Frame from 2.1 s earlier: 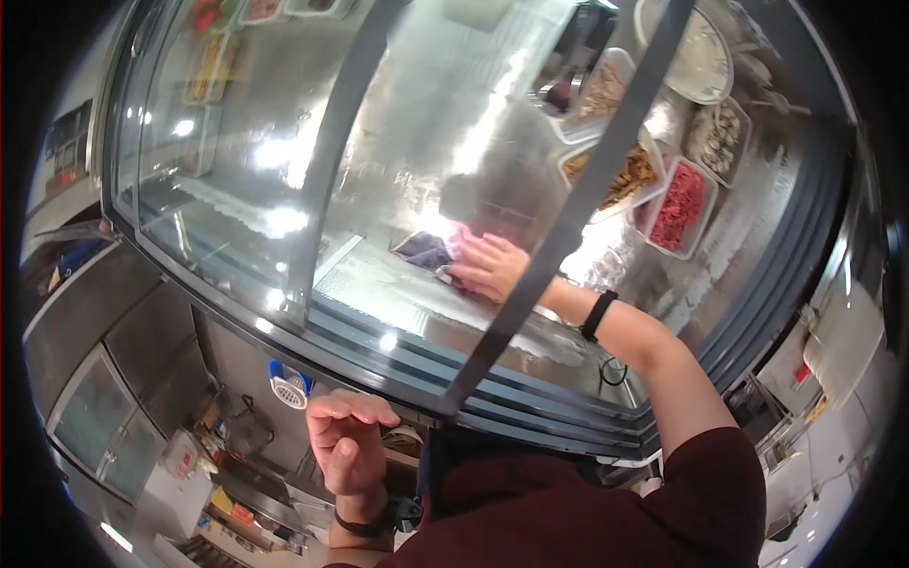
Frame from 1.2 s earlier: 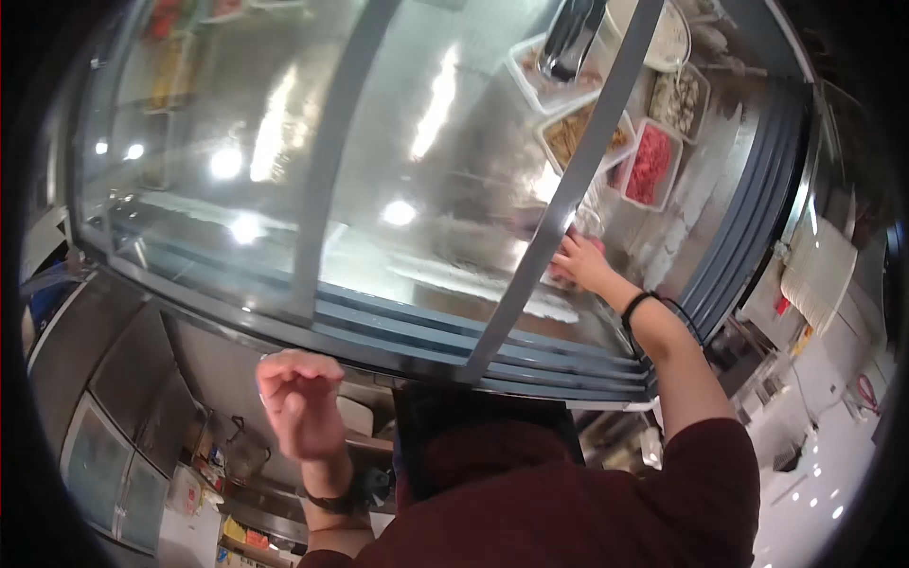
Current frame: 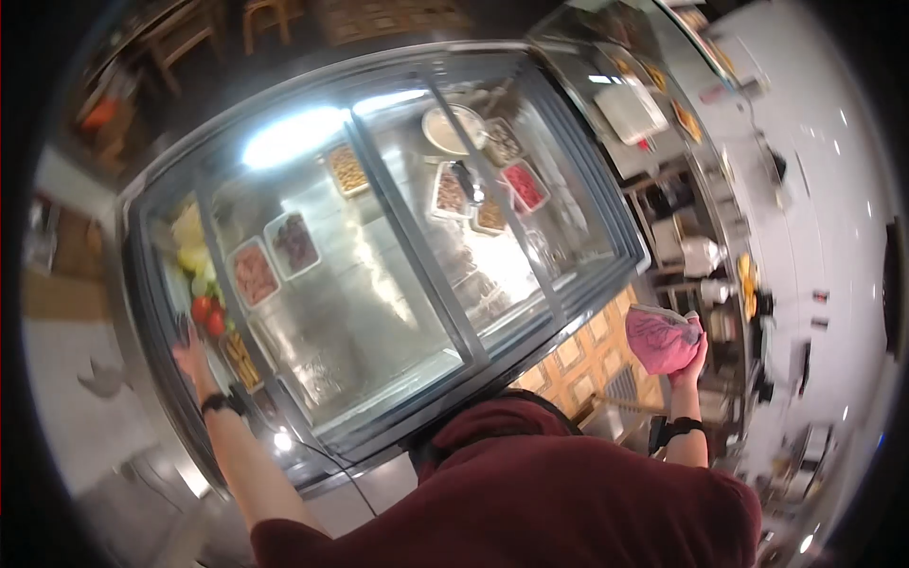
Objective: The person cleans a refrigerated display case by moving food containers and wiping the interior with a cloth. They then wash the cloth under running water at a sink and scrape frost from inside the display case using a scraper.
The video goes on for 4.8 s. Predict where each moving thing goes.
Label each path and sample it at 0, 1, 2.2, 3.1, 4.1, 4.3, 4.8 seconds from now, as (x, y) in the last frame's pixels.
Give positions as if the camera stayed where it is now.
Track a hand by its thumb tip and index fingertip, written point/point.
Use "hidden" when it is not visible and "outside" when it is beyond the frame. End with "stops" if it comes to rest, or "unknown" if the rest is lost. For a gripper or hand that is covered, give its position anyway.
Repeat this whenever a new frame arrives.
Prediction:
pink and grey cleaning cloth: (662, 339) (656, 341) (388, 354) (330, 240) (341, 173) (356, 160) (235, 218)
sliding glass door with handle: (305, 277) (437, 222) (490, 190) stops
container of dark sausage pieces: (293, 243) (293, 243) (293, 243) (293, 261) (290, 290) (296, 292) (286, 307)
left hand: (190, 324)/(179, 342) (330, 254)/(298, 272) (294, 317)/(296, 311) (298, 290)/(296, 295) (287, 324)/(285, 324) (291, 328)/(288, 330) (281, 346)/(277, 346)
right hand: (707, 333)/(692, 316) (683, 338)/(674, 329) (411, 313)/(396, 306) (325, 219)/(337, 215) (333, 164)/(359, 155) (354, 144)/(368, 136) (238, 224)/(239, 206)

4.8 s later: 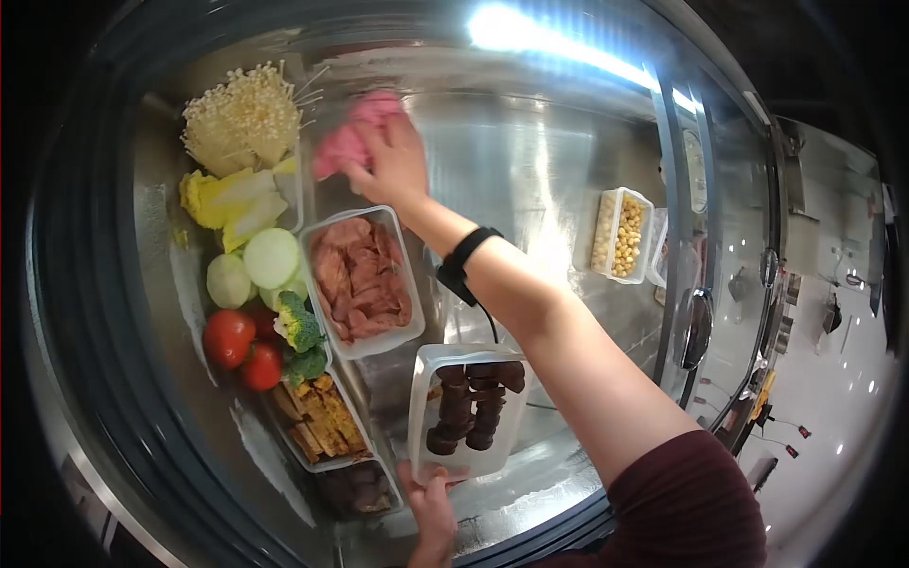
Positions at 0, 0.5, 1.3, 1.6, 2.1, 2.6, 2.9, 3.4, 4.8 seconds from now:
pink and grey cleaning cloth: (355, 136) (382, 147) (529, 417) (479, 249) (409, 172) (476, 428) (539, 324) (444, 455) (533, 367)
container of dark sausage pieces: (469, 406) (458, 411) (547, 229) (551, 218) stops
container of pink meat slices: (361, 280) (361, 280) (361, 280) (361, 280) (401, 362) (337, 487) (361, 473) (336, 473) (341, 480)
left hand: (443, 471)/(427, 461) (427, 478)/(405, 459) (537, 276)/(519, 281) (414, 335)/(427, 333) (399, 423)/(384, 412) (365, 542)/(345, 517) (368, 529)/(367, 517) (349, 533)/(345, 517) (353, 542)/(341, 517)
right hand: (359, 154)/(374, 115) (386, 184)/(378, 150) (477, 428)/(485, 396) (434, 263)/(457, 232) (362, 203)/(346, 172) (467, 460)/(454, 453) (514, 335)/(535, 311) (459, 475)/(444, 470) (544, 388)/(559, 373)

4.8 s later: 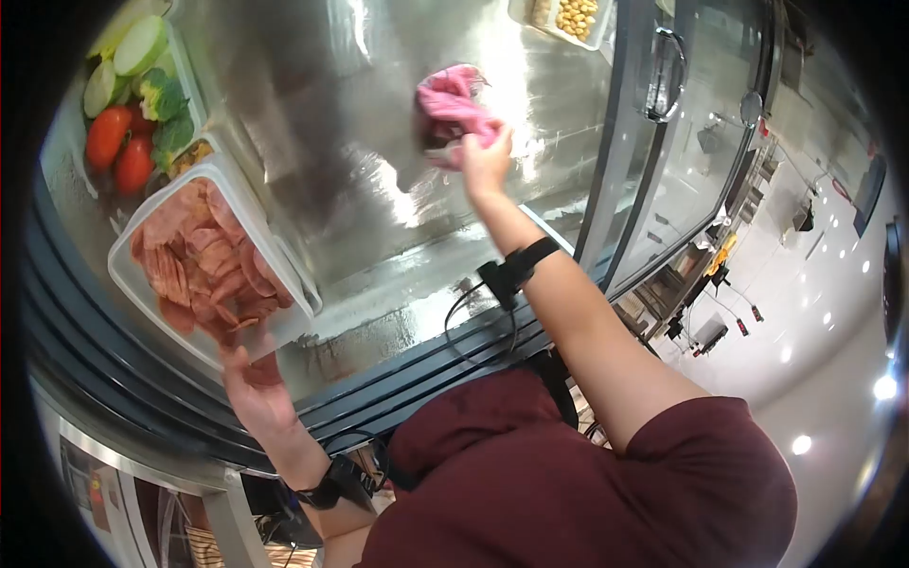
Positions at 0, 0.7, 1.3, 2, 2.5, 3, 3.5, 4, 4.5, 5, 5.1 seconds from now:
pink and grey cleaning cloth: (454, 111) (417, 208) (384, 87) (315, 44) (442, 87) (425, 100) stops
container of pink meat slices: (210, 263) (208, 260) (196, 267) (223, 185) outside outside outside outside outside stops
left hand: (238, 351)/(229, 322) (234, 348)/(231, 324) (226, 354)/(219, 332) (238, 291)/(228, 265) outside outside outside outside (327, 2)/(327, 7) (365, 18)/(353, 26) (359, 7)/(349, 9)
right hand: (470, 137)/(489, 122) (414, 229)/(415, 247) (399, 99)/(429, 64) (282, 90)/(278, 42) (403, 108)/(426, 82) outside outside outside outside (462, 9)/(455, 6) outside

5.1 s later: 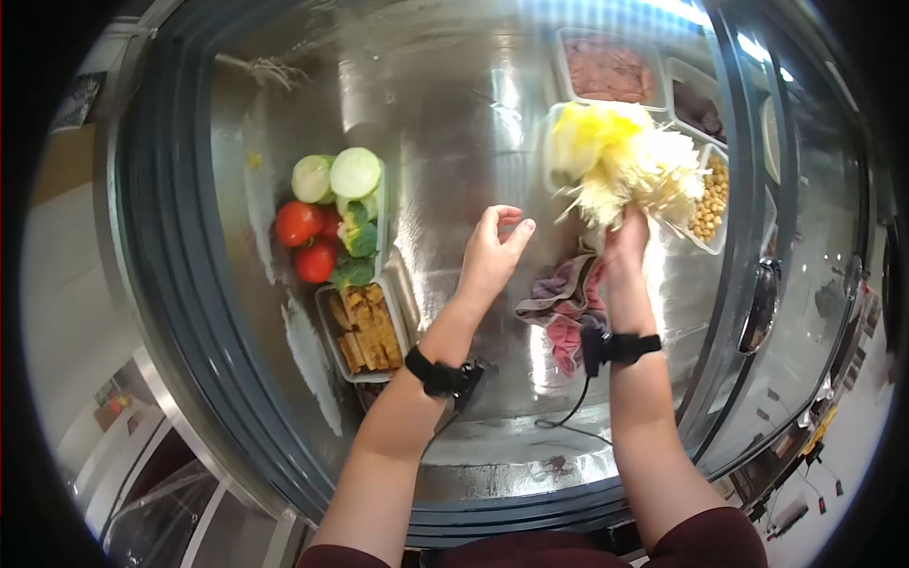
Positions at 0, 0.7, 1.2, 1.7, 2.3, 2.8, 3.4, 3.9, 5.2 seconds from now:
pink and grey cleaning cloth: (562, 305) (562, 305) (562, 305) (562, 305) (562, 305) (562, 296) (593, 322) (390, 313) (373, 252)
container of tomatoes, broccoli and gourd: (331, 217) (348, 214) (472, 121) (515, 67) stops
container of fried tofu rolls: (364, 329) (364, 329) (364, 329) (364, 326) (492, 188) (490, 158) stops
container of dark red blood tofu slices: (404, 406) (404, 406) (404, 406) (404, 406) (388, 406) (431, 394) (509, 266) (526, 253) (526, 253)
left hand: (521, 221)/(513, 214) (303, 299)/(287, 289) (339, 311)/(315, 295) (342, 375)/(326, 364) (362, 396)/(350, 375) (402, 370)/(398, 366) (475, 305)/(445, 285) (384, 388)/(354, 372) (436, 350)/(427, 315)
right hand: (628, 200)/(626, 195) (394, 212)/(406, 210) (500, 140)/(500, 138) (393, 324)/(417, 313) (511, 218)/(503, 219) (546, 309)/(566, 282) (591, 315)/(619, 295) (380, 317)/(370, 276) (369, 257)/(388, 216)

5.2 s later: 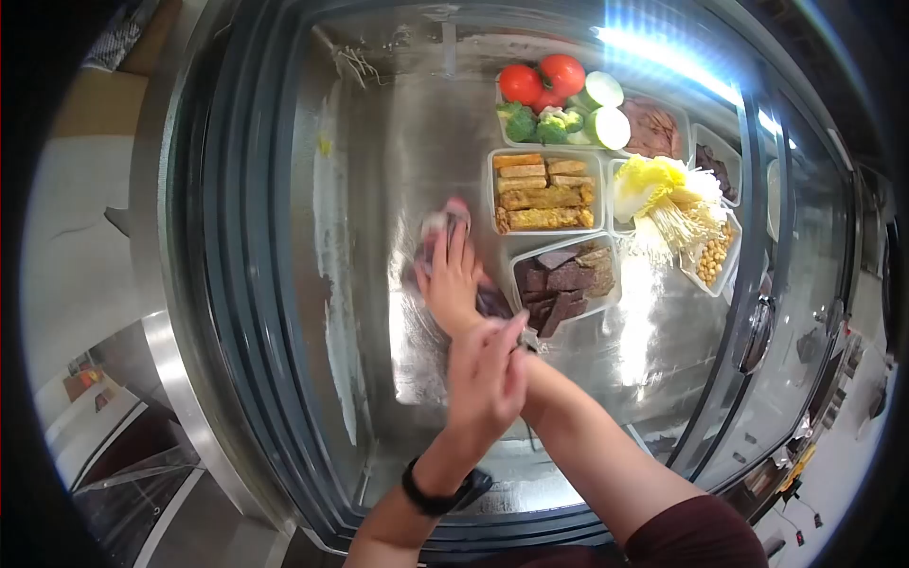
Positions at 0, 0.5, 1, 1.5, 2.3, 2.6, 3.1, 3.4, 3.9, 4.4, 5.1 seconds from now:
pink and grey cleaning cloth: (454, 258) (391, 130) (392, 346) (445, 465) (478, 511) (484, 455) (514, 422) (514, 422) (507, 417) (619, 364) (469, 396)
dark red blood tofu slice: hidden (552, 340) (552, 340) (552, 340) (584, 312) (569, 336) (562, 344) (564, 348) (562, 304) stops
left hand: (519, 352)/(521, 318) (383, 430)/(380, 416) (346, 534)/(344, 522) outside outside outside outside outside/(385, 567) (369, 564)/(370, 558) (370, 561)/(376, 554) (372, 564)/(378, 558)
right hand: (421, 266)/(448, 230) (366, 121)/(379, 92) (368, 375)/(366, 344) (464, 454)/(444, 441) (591, 319)/(588, 321) (512, 442)/(485, 430) (568, 355)/(576, 342) (564, 350)/(565, 351) (531, 437)/(506, 427) (609, 354)/(653, 344) (478, 400)/(492, 390)

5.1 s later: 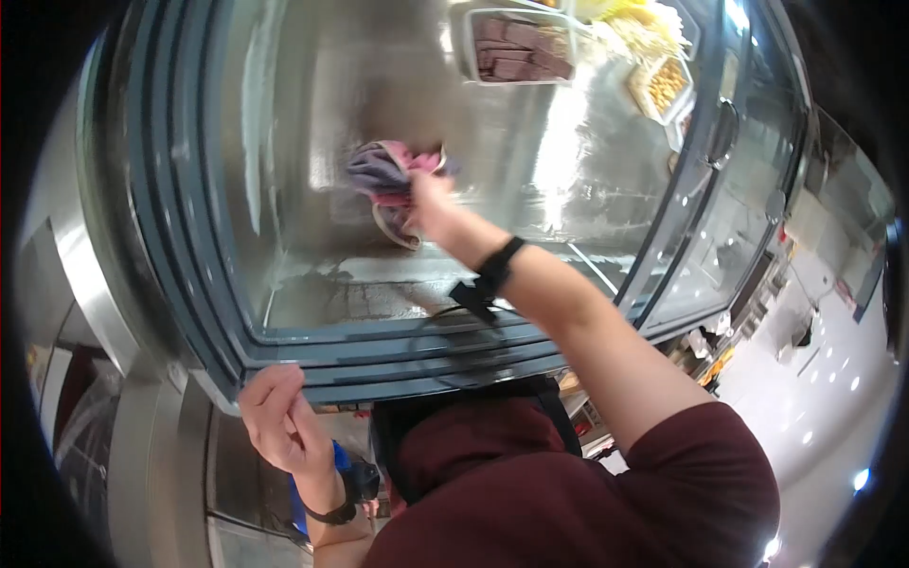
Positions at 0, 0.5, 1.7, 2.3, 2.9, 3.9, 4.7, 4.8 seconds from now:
pink and grey cleaning cloth: (398, 179) (403, 206) (331, 71) (337, 135) outside outside outside outside
left hand: (286, 393)/(292, 373) (291, 410)/(286, 396) (315, 434)/(308, 424) (282, 417)/(233, 428) (256, 361)/(237, 375) (260, 353)/(238, 376) (260, 377)/(233, 401) (263, 386)/(234, 406)
right hand: (410, 179)/(425, 173) (418, 235)/(388, 204) (321, 106)/(313, 57) (332, 179)/(311, 128) outside unknown

